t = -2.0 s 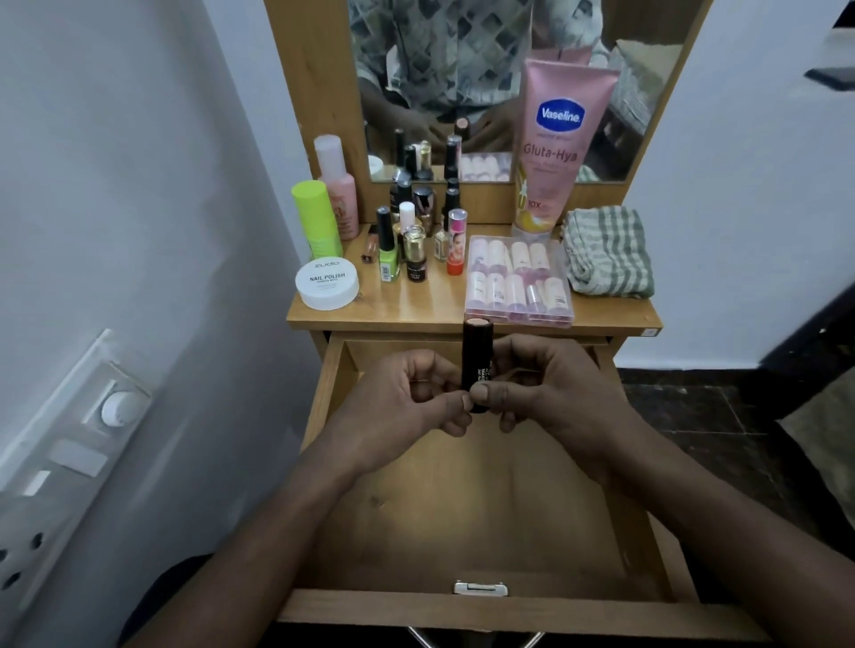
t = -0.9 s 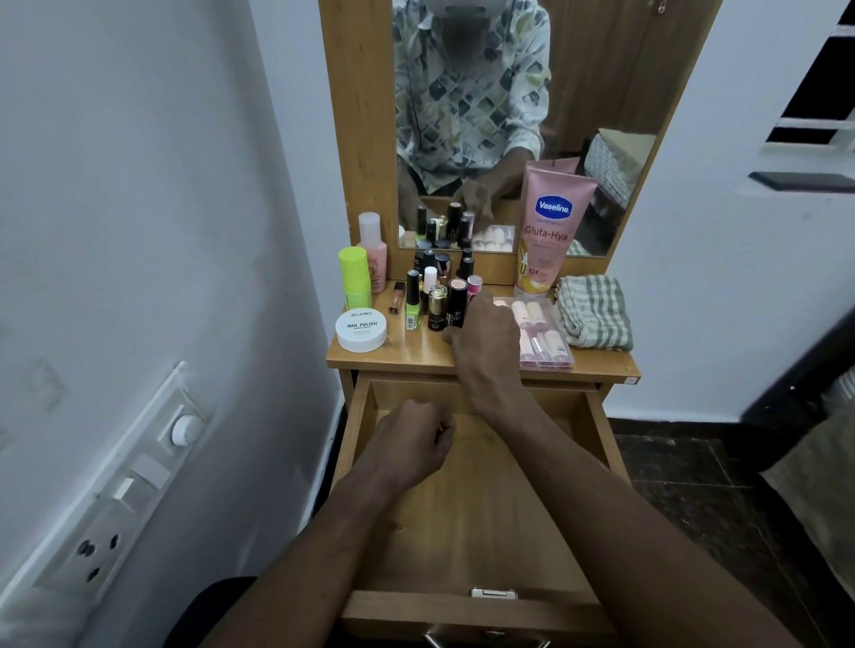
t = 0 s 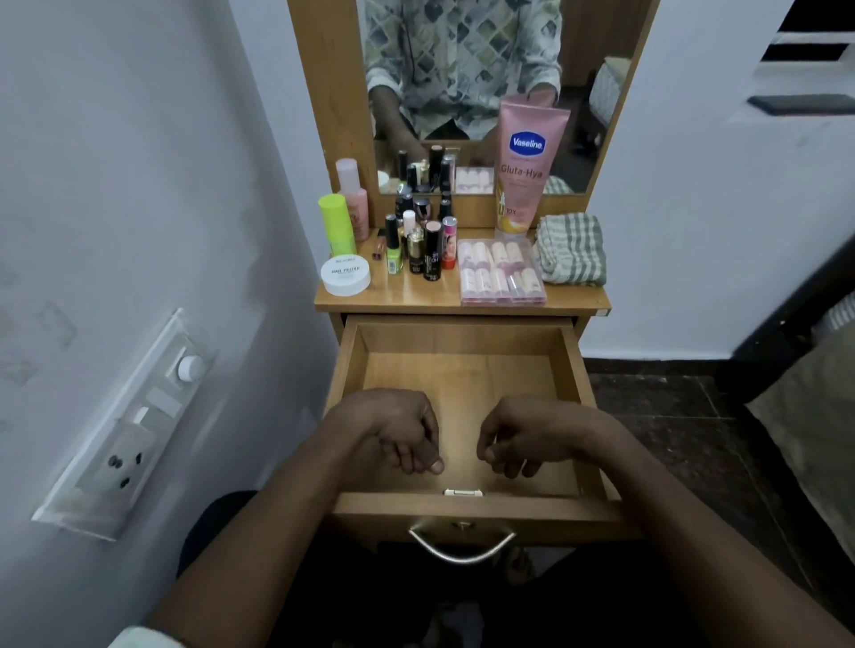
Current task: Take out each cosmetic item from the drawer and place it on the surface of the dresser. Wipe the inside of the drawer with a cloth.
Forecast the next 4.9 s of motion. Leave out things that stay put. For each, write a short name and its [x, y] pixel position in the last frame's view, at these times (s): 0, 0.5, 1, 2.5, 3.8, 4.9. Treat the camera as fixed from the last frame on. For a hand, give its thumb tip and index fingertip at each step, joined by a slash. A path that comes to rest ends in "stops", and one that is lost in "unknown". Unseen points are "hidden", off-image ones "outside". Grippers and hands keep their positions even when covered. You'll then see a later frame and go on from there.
green and white checked cloth: [570, 249] [570, 249] [570, 249] [449, 388] [490, 366] [384, 372]
left hand: [440, 474]/[433, 466] [438, 491]/[435, 475] [440, 476]/[438, 467] [446, 380]/[439, 363] [348, 339]/[342, 342] [341, 337]/[349, 339]
right hand: [489, 454]/[481, 460] [479, 479]/[464, 486] [541, 317]/[534, 313] [475, 375]/[475, 375] [499, 367]/[502, 362] [391, 392]/[398, 367]

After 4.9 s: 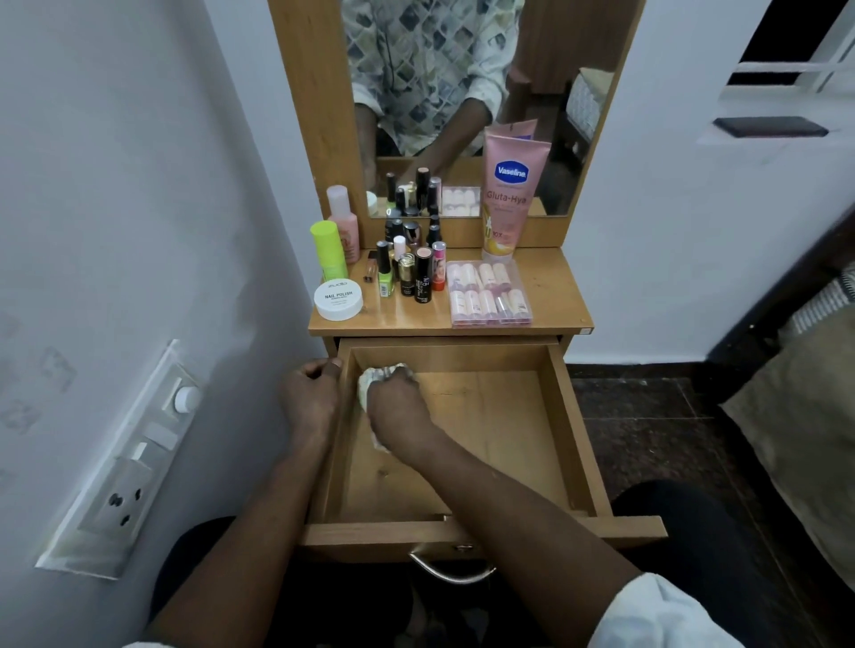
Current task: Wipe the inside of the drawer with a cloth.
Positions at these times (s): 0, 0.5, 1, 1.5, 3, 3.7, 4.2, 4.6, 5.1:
green and white checked cloth: [378, 391] [506, 392] [360, 436] [512, 430] [359, 479] [514, 462] [514, 493] [405, 504] [451, 502]
right hand: [385, 411]/[391, 386] [505, 394]/[508, 385] [356, 426]/[378, 390] [505, 415]/[521, 390] [364, 461]/[372, 445] [511, 460]/[530, 426] [514, 487]/[508, 486] [405, 498]/[427, 522] [471, 502]/[484, 510]

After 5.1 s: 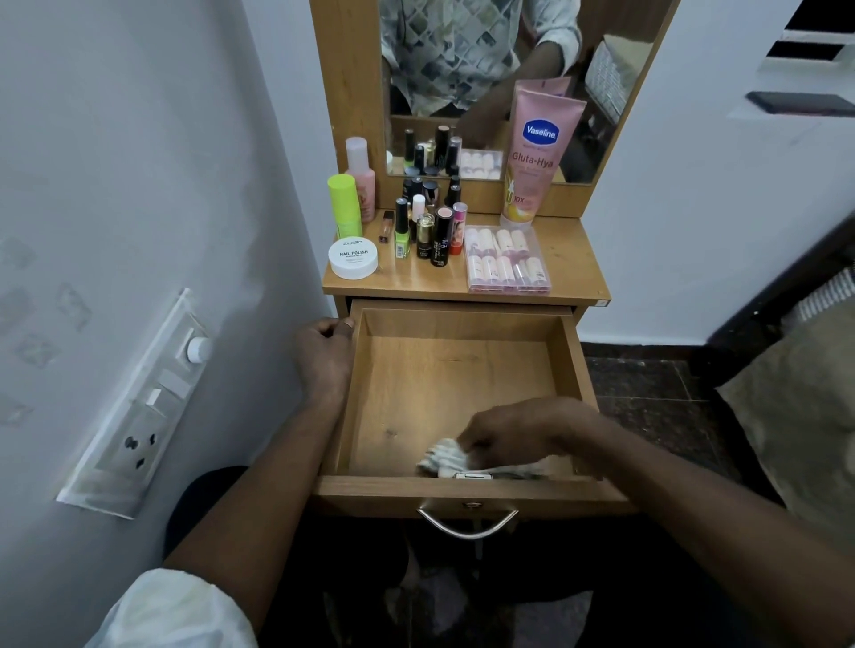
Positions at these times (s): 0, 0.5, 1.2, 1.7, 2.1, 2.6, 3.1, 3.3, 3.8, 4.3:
green and white checked cloth: [464, 461] [389, 458] [368, 359] [369, 350] [357, 428] [373, 356] [428, 319] [510, 329] [401, 318] [506, 327]
right hand: [481, 462]/[492, 471] [392, 465]/[410, 473] [365, 363]/[352, 368] [371, 324]/[359, 322] [348, 422]/[341, 417] [373, 331]/[378, 337] [425, 323]/[434, 316] [520, 325]/[523, 320] [382, 325]/[402, 314] [510, 309]/[525, 318]

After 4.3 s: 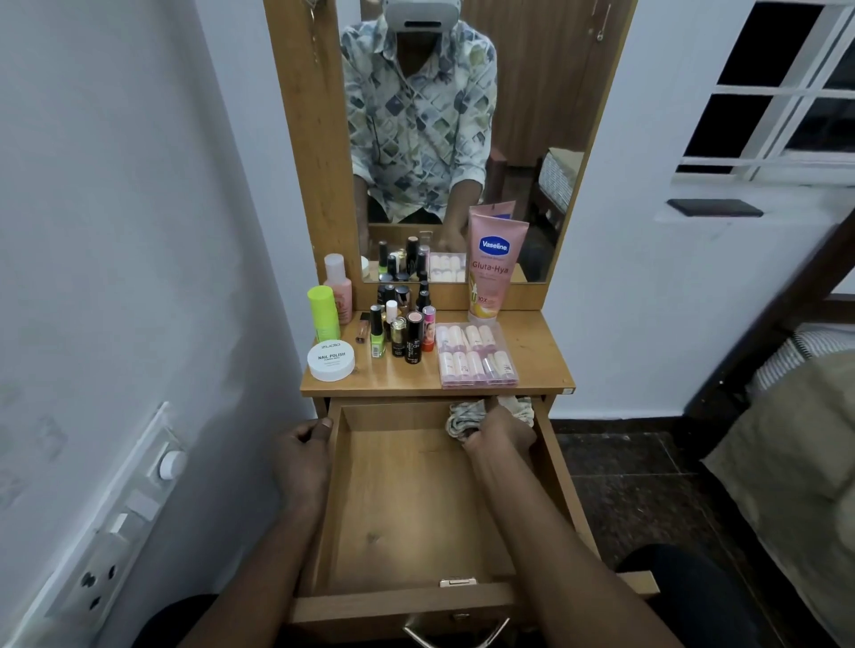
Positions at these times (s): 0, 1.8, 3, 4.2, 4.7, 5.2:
green and white checked cloth: [481, 417] [521, 450] [497, 561] [436, 519] [311, 522] [318, 539]
left hand: [324, 419]/[336, 421] [324, 421]/[339, 429] [327, 420]/[336, 418] [326, 438]/[324, 438] [322, 456]/[337, 445] [318, 458]/[330, 444]
right hand: [483, 400]/[499, 407] [534, 465]/[543, 458] [490, 571]/[476, 567] [443, 512]/[425, 504] [346, 504]/[312, 498] [344, 538]/[318, 527]

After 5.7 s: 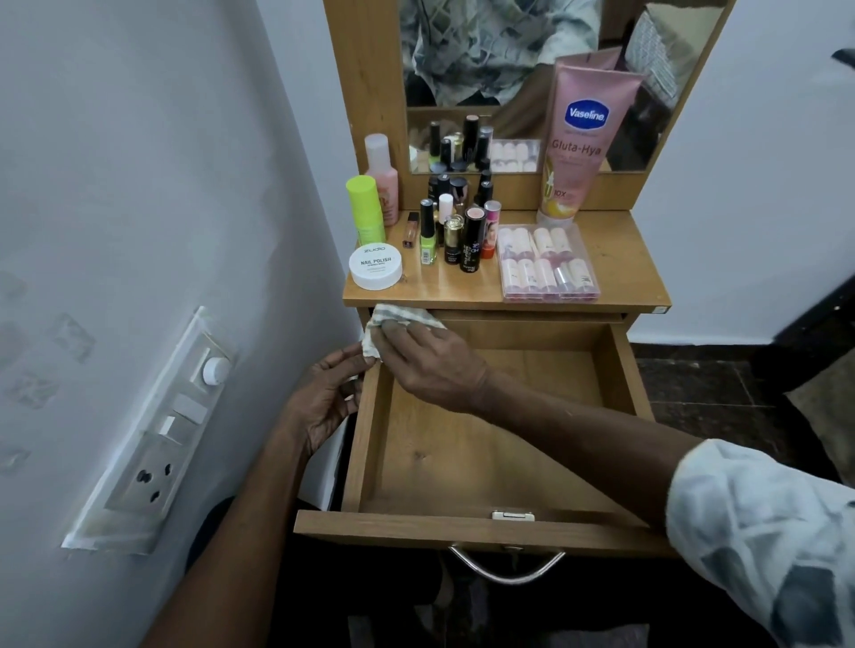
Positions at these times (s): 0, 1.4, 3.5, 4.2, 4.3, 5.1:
green and white checked cloth: [397, 327] [652, 504] [660, 491] [544, 385] [543, 397] [561, 402]
left hand: [374, 361]/[377, 350] [375, 356]/[378, 347] [375, 359]/[379, 347] [375, 333]/[379, 334] [372, 332]/[378, 330] [535, 418]/[530, 368]
right hand: [398, 349]/[388, 324] [626, 456]/[623, 452] [662, 431]/[624, 461] [544, 383]/[528, 366] [544, 396]/[529, 378] [546, 352]/[531, 368]

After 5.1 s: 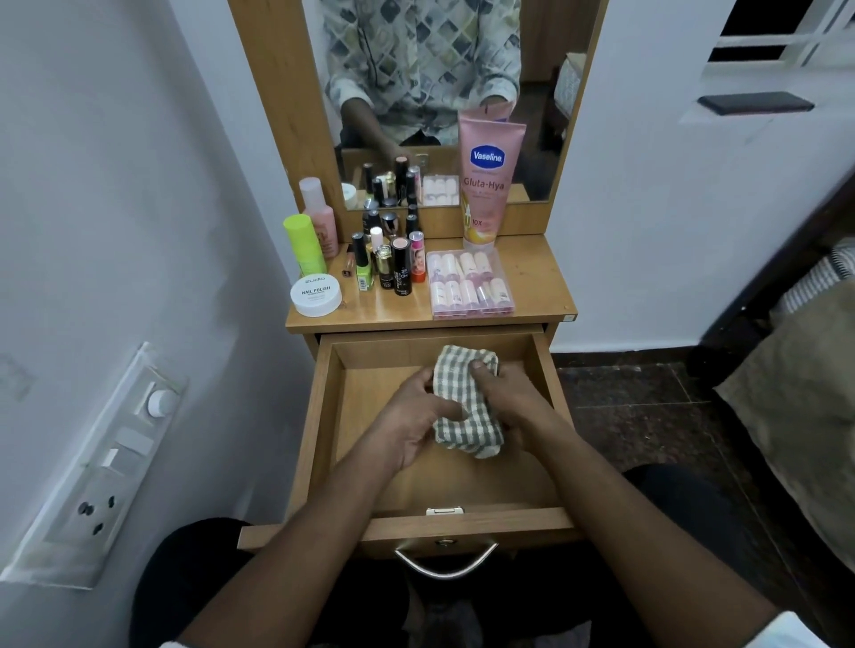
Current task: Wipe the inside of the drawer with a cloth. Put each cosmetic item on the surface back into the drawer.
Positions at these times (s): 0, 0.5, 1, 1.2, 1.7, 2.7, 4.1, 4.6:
green and white checked cloth: [466, 399] [477, 397] [526, 249] [515, 248] stops
clear box of pink lipsticks: [469, 283] [469, 283] [469, 283] [469, 283] [469, 283] [424, 414] [375, 471] [375, 471]
left hand: [464, 421]/[461, 377] [485, 421]/[464, 377] [404, 414]/[372, 376] [404, 411]/[371, 373] [391, 404]/[384, 385] [407, 405]/[419, 390] [369, 373]/[373, 379] [345, 297]/[286, 280]
right hand: [474, 361]/[464, 377] [484, 334]/[477, 362] [540, 224]/[551, 237] [526, 230]/[555, 212] [491, 252]/[503, 228] [463, 380]/[459, 338] [417, 462]/[419, 413] [419, 448]/[423, 419]

